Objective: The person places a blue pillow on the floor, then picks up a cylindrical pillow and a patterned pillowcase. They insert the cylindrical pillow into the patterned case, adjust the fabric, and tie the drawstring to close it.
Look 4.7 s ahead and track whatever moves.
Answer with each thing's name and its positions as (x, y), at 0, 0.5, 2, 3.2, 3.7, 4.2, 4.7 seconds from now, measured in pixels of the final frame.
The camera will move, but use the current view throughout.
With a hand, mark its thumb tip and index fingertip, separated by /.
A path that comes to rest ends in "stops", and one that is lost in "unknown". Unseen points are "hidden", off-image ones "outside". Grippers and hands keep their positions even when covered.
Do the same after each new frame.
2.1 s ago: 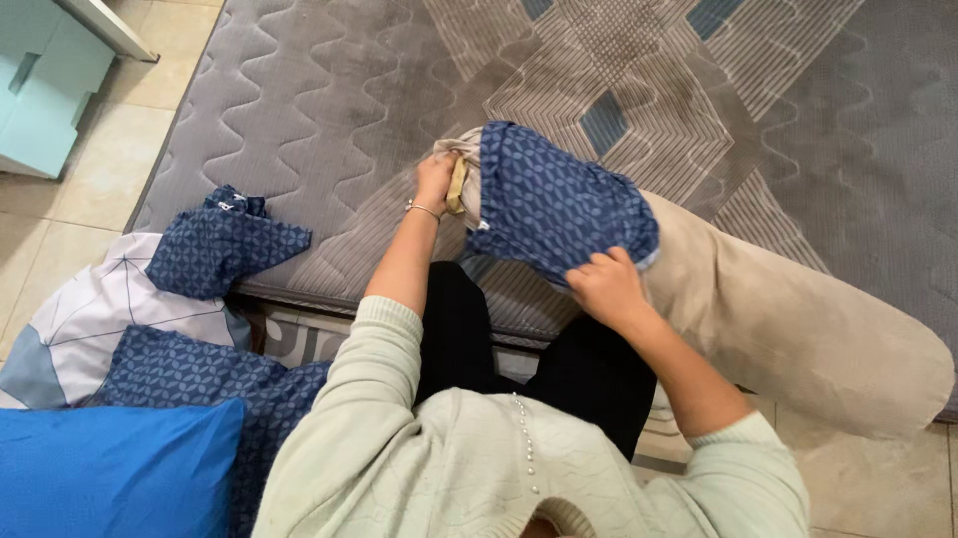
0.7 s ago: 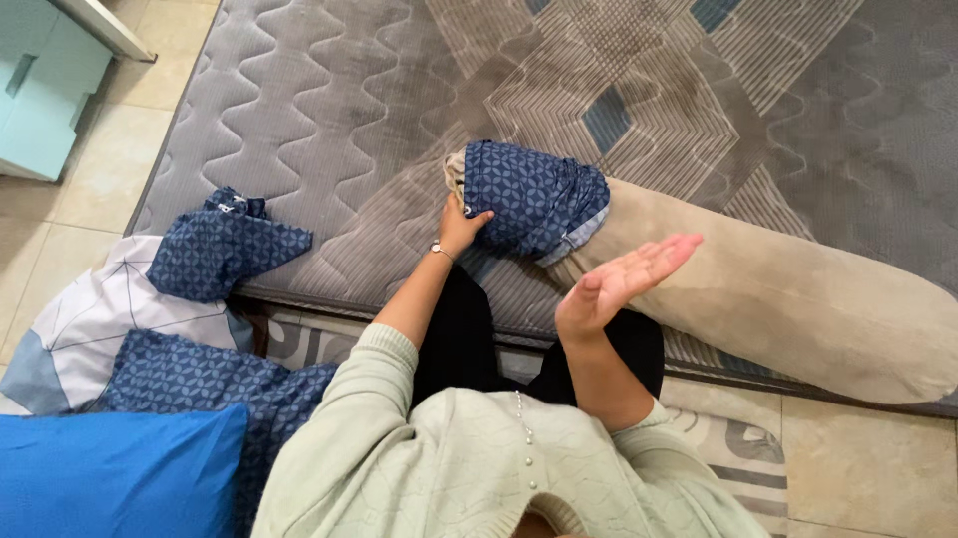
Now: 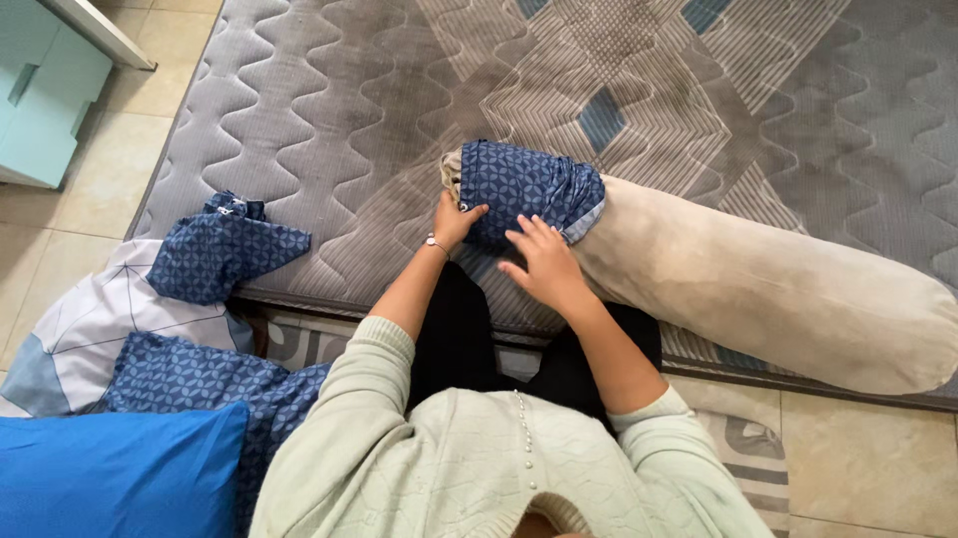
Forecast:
beige cylindrical bolster pillow: (708, 272) (708, 253) (653, 215) (659, 212) (658, 234) (667, 228) (667, 218)
blue patterned drawstring pillowcase: (528, 194) (533, 185) (497, 198) (517, 220) (519, 248) (526, 236) (539, 234)
left hand: (485, 207)/(457, 190) (492, 155)/(470, 163) (415, 132)/(425, 142) (449, 217)/(444, 196) (460, 271)/(455, 261) (410, 250)/(412, 255) (463, 228)/(479, 218)
right hand: (500, 267)/(509, 233) (538, 228)/(534, 220) (541, 203)/(564, 186) (601, 237)/(616, 235) (559, 191)/(576, 186) (579, 177)/(598, 180) (504, 185)/(519, 182)

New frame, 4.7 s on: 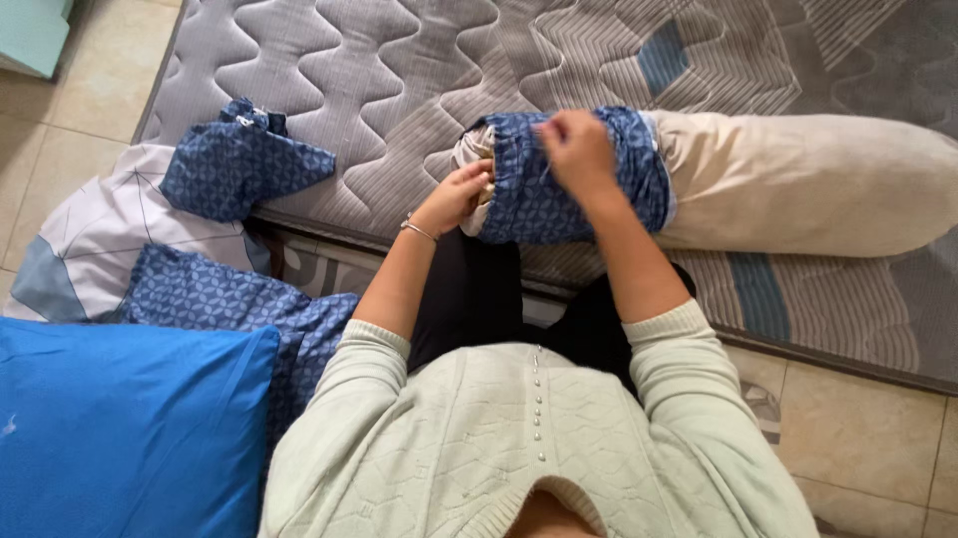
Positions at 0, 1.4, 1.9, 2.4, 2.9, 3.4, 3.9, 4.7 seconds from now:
beige cylindrical bolster pillow: (716, 182) (712, 167) (720, 150) (654, 65) (629, 31) (629, 63) (618, 62) (629, 68)
blue patterned drawstring pillowcase: (569, 187) (559, 160) (563, 145) (558, 152) (571, 120) (587, 144) (573, 158) (573, 172)
left hand: (486, 172)/(504, 162) (519, 144)/(525, 126) (489, 140)/(462, 94) (502, 191)/(496, 183) (516, 147)/(527, 143) (509, 197)/(487, 169) (472, 206)/(478, 196) (463, 253)/(469, 244)
right hand: (538, 128)/(554, 125) (529, 159)/(554, 132) (689, 175)/(687, 198) (653, 98)/(687, 84) (646, 117)/(656, 120) (548, 219)/(578, 172) (518, 265)/(522, 232) (465, 238)/(469, 234)

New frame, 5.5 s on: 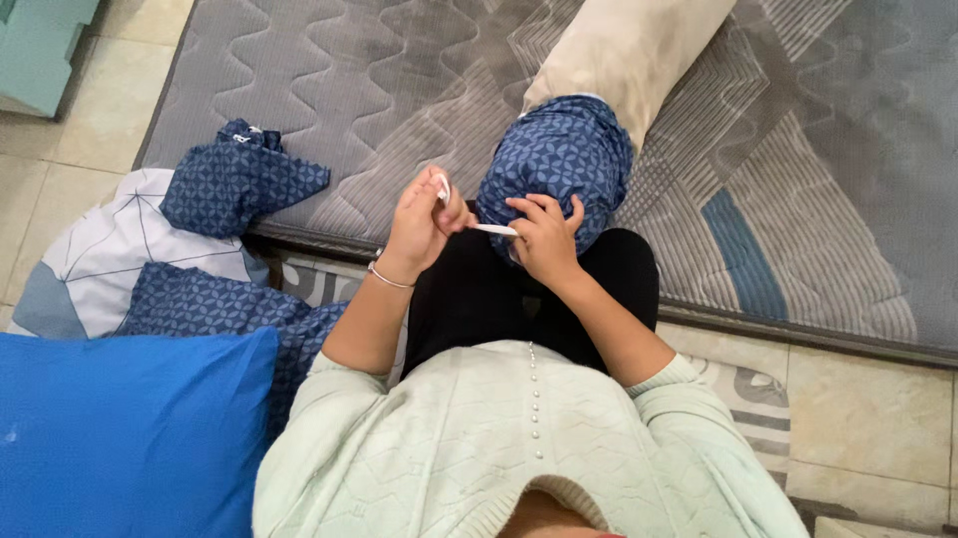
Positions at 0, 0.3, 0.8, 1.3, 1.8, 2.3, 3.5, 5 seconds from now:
beige cylindrical bolster pillow: (614, 67) (619, 62) (627, 56) (643, 46) (631, 50) (633, 46) (619, 75) (613, 65)
blue patterned drawstring pillowcase: (558, 164) (570, 149) (577, 138) (589, 115) (571, 126) (590, 124) (567, 175) (564, 169)
left hand: (436, 175)/(443, 194) (409, 179)/(408, 199) (393, 115)/(398, 145) (360, 177)/(360, 207) (515, 193)/(491, 160) (559, 164)/(548, 163) (512, 269)/(503, 277) (524, 302)/(510, 315)
right hand: (511, 236)/(513, 234) (520, 215)/(534, 219) (519, 229)/(544, 205) (556, 171)/(571, 160) (543, 191)/(548, 168) (588, 219)/(589, 193) (525, 280)/(510, 285) (531, 248)/(513, 257)

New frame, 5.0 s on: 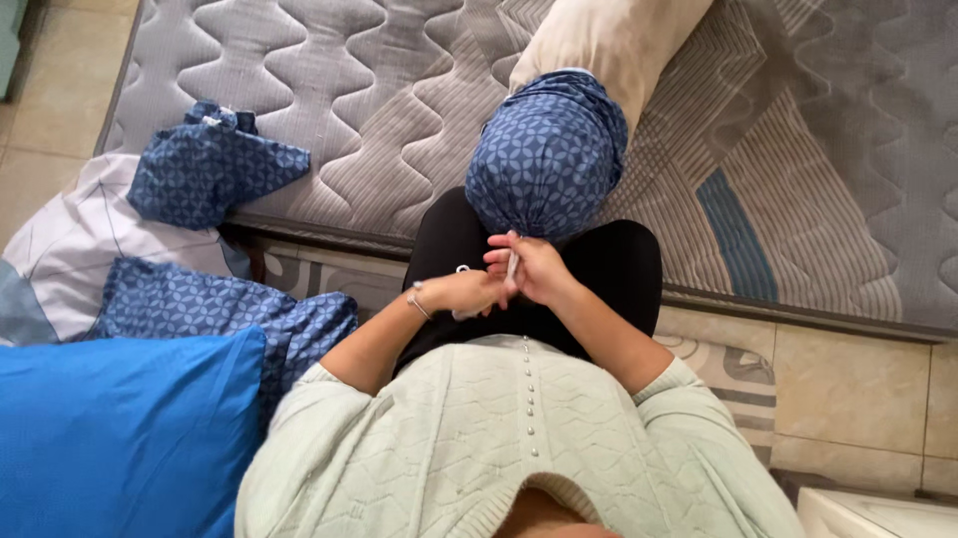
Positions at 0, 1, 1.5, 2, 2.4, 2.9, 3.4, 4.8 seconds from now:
left hand: (511, 291)/(498, 304) (513, 265)/(493, 265) (504, 254)/(484, 264) (479, 278)/(482, 277) (510, 246)/(513, 238) (511, 245)/(510, 231) (495, 248)/(490, 223) (511, 251)/(513, 243)
right hand: (517, 237)/(499, 246) (513, 273)/(515, 266) (502, 257)/(496, 248) (502, 247)/(497, 240) (504, 257)/(501, 257) (514, 236)/(510, 253) (518, 232)/(511, 242) (520, 254)/(511, 251)

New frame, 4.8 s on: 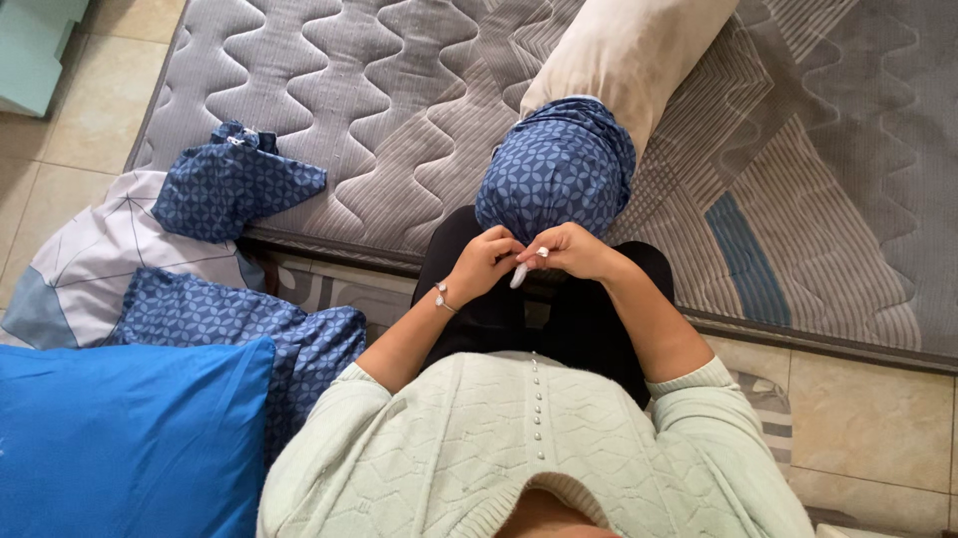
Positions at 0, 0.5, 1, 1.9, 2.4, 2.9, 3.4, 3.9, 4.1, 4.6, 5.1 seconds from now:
left hand: (520, 259)/(522, 251) (513, 245)/(523, 222) (525, 226)/(526, 205) (445, 211)/(458, 230) (460, 232)/(446, 250) (452, 195)/(438, 215) (469, 257)/(455, 274) (456, 226)/(440, 237) (427, 222)/(433, 230) (502, 238)/(494, 237) (442, 210)/(449, 234)
right hand: (529, 262)/(520, 259) (532, 230)/(534, 227) (533, 228)/(536, 228) (604, 225)/(602, 231) (541, 290)/(566, 280) (594, 250)/(615, 262) (556, 280)/(571, 283) (560, 259)/(571, 272) (586, 253)/(591, 259) (496, 254)/(498, 244) (495, 245)/(490, 240)

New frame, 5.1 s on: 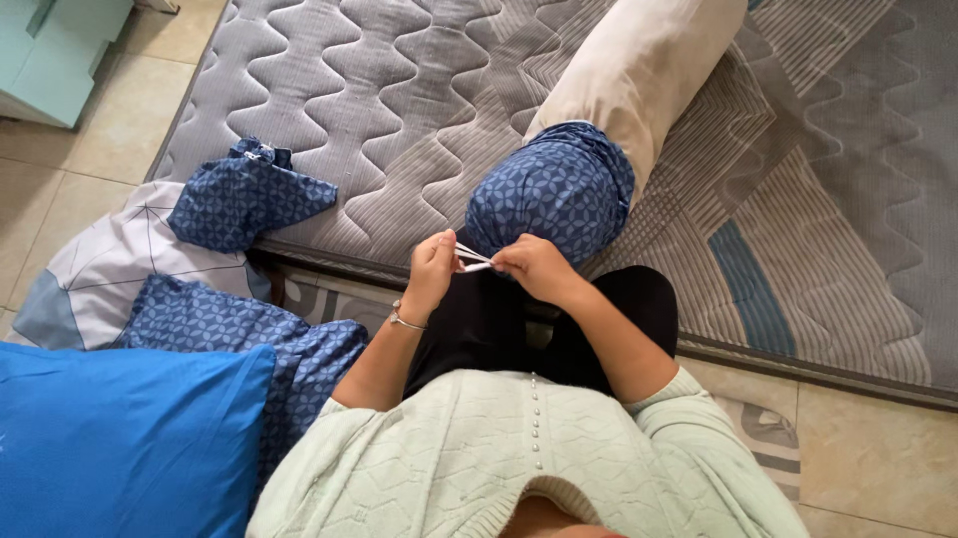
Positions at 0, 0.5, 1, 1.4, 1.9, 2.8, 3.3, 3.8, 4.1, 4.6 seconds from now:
left hand: (451, 233)/(456, 256) (414, 261)/(461, 273) (477, 249)/(476, 241) (502, 281)/(507, 274) (501, 288)/(495, 279) (504, 279)/(500, 273) (501, 273)/(504, 264) (484, 269)/(485, 264) (488, 275)/(488, 269) (507, 284)/(492, 286)
right hand: (500, 268)/(495, 263) (501, 266)/(497, 266) (515, 278)/(504, 274) (516, 279)/(507, 273) (516, 278)/(508, 274) (517, 284)/(512, 279) (508, 274)/(510, 272) (530, 287)/(531, 283) (530, 293)/(538, 286) (521, 271)/(532, 282)

